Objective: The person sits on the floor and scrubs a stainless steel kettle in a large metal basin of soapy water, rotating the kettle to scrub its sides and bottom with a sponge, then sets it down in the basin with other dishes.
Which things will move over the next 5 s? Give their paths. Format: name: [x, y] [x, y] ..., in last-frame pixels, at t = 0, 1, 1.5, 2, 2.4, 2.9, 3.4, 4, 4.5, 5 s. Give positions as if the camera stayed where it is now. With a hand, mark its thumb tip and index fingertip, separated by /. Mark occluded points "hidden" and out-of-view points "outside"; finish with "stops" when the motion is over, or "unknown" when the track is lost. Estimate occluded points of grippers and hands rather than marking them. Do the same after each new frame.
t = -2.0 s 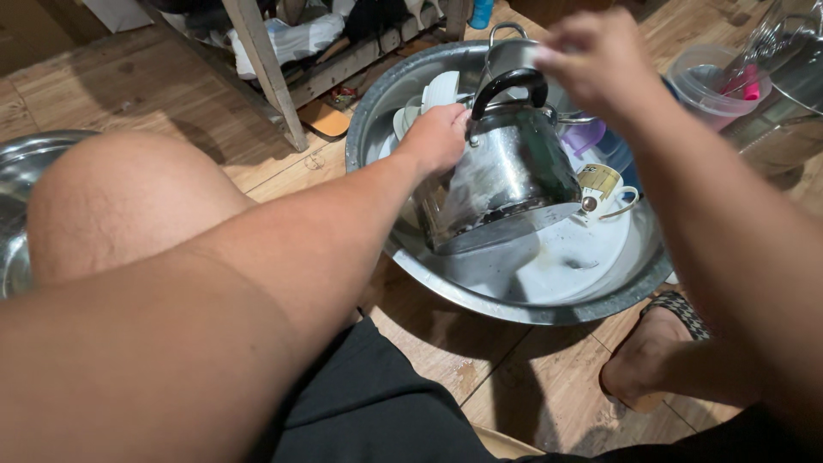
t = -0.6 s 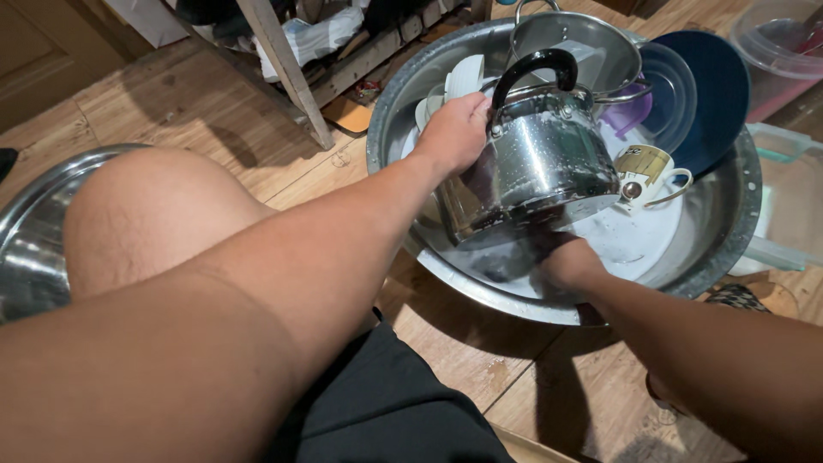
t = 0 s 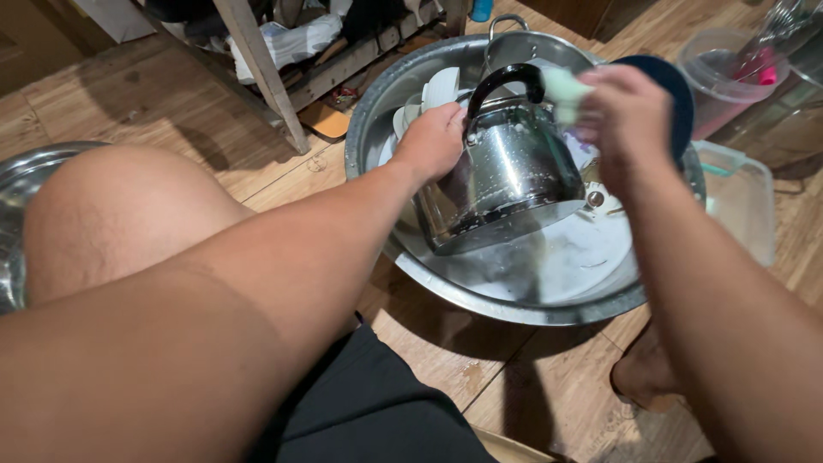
stainless steel kettle with black handle: [502, 172] [489, 173] [488, 175] [489, 173] [480, 171] [472, 167] [485, 179] stops
light green sponge: [566, 93] [518, 132] [540, 160] [537, 152] [579, 220] [553, 248] [602, 196] [501, 99] [500, 107] [482, 105]
left hand: [463, 111]/[463, 121] [460, 112]/[459, 120] [470, 110]/[474, 113] [476, 103]/[478, 109] [421, 109]/[424, 101] [434, 96]/[414, 84] [436, 97]/[427, 104] [448, 134]/[447, 104] stops
right hand: [585, 99]/[588, 89] [520, 128]/[527, 125] [555, 154]/[553, 158] [549, 153]/[544, 153] [577, 213]/[576, 216] [561, 260]/[561, 248] [610, 192]/[612, 193] [502, 105]/[511, 101] [509, 116]/[520, 104] [503, 114]/[505, 101]

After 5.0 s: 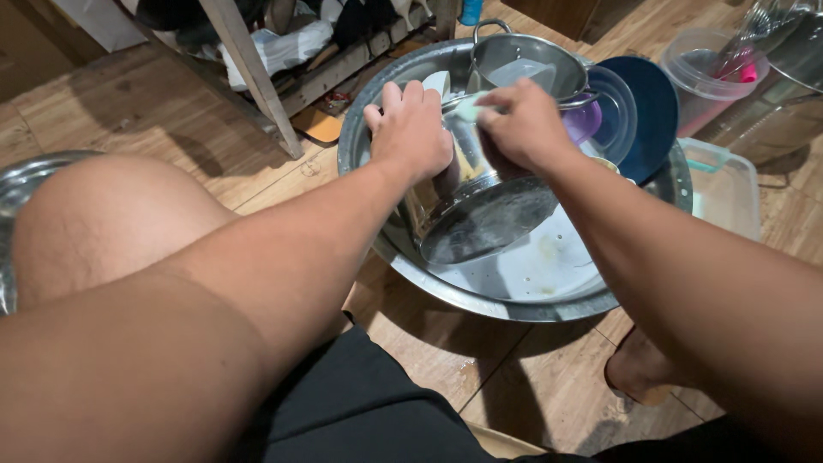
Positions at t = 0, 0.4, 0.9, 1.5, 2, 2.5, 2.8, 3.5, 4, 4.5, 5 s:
light green sponge: [471, 108] [473, 114] [584, 227] [586, 226] [461, 107] [458, 112] [504, 108] [580, 183] [548, 260] [555, 140] [481, 113]
left hand: [440, 137]/[434, 113] [443, 138]/[435, 112] [439, 134]/[435, 111] [434, 134]/[430, 108] [435, 133]/[429, 107] [438, 132]/[434, 107] [439, 134]/[434, 108] [436, 135]/[434, 110] [434, 132]/[432, 105] [435, 135]/[428, 112] [410, 135]/[417, 126]
right hand: [492, 116]/[493, 104] [492, 115]/[490, 102] [588, 216]/[591, 220] [591, 206]/[594, 211] [473, 109]/[474, 96] [478, 113]/[480, 101] [511, 110]/[514, 105] [580, 180]/[584, 192] [558, 264]/[568, 257] [574, 144]/[566, 138] [493, 124]/[486, 105]

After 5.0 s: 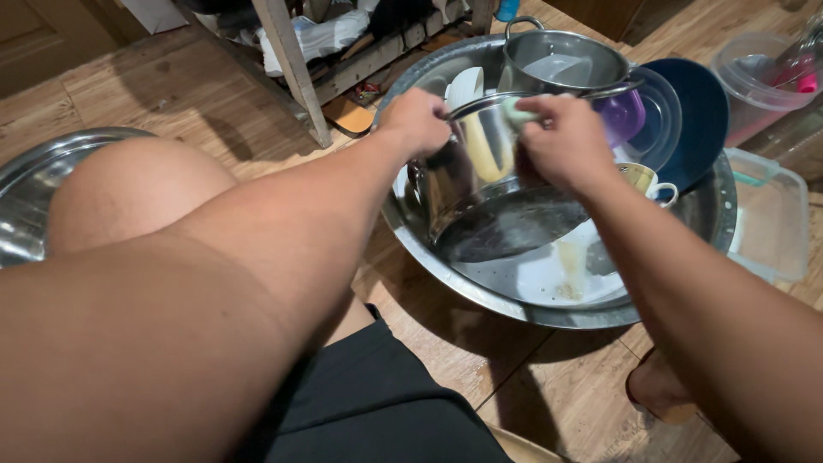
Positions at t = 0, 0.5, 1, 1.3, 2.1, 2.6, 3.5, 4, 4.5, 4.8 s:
light green sponge: [518, 112] [511, 108] [518, 108] [623, 173] [581, 248] [598, 172] [588, 154] [615, 180] [552, 127] [558, 133]
left hand: [442, 131]/[450, 122] [438, 145]/[441, 118] [461, 148]/[460, 111] [503, 154]/[521, 110] [525, 152]/[539, 124] [525, 152]/[526, 110] [537, 172]/[503, 101] [543, 153]/[550, 135] [520, 153]/[525, 116] [520, 154]/[516, 112]
right hand: [530, 124]/[523, 105] [512, 115]/[524, 106] [531, 114]/[532, 103] [621, 184]/[619, 178] [588, 257]/[589, 248] [606, 177]/[605, 179] [593, 162]/[591, 160] [615, 182]/[613, 175] [556, 140]/[556, 127] [560, 136]/[560, 125]

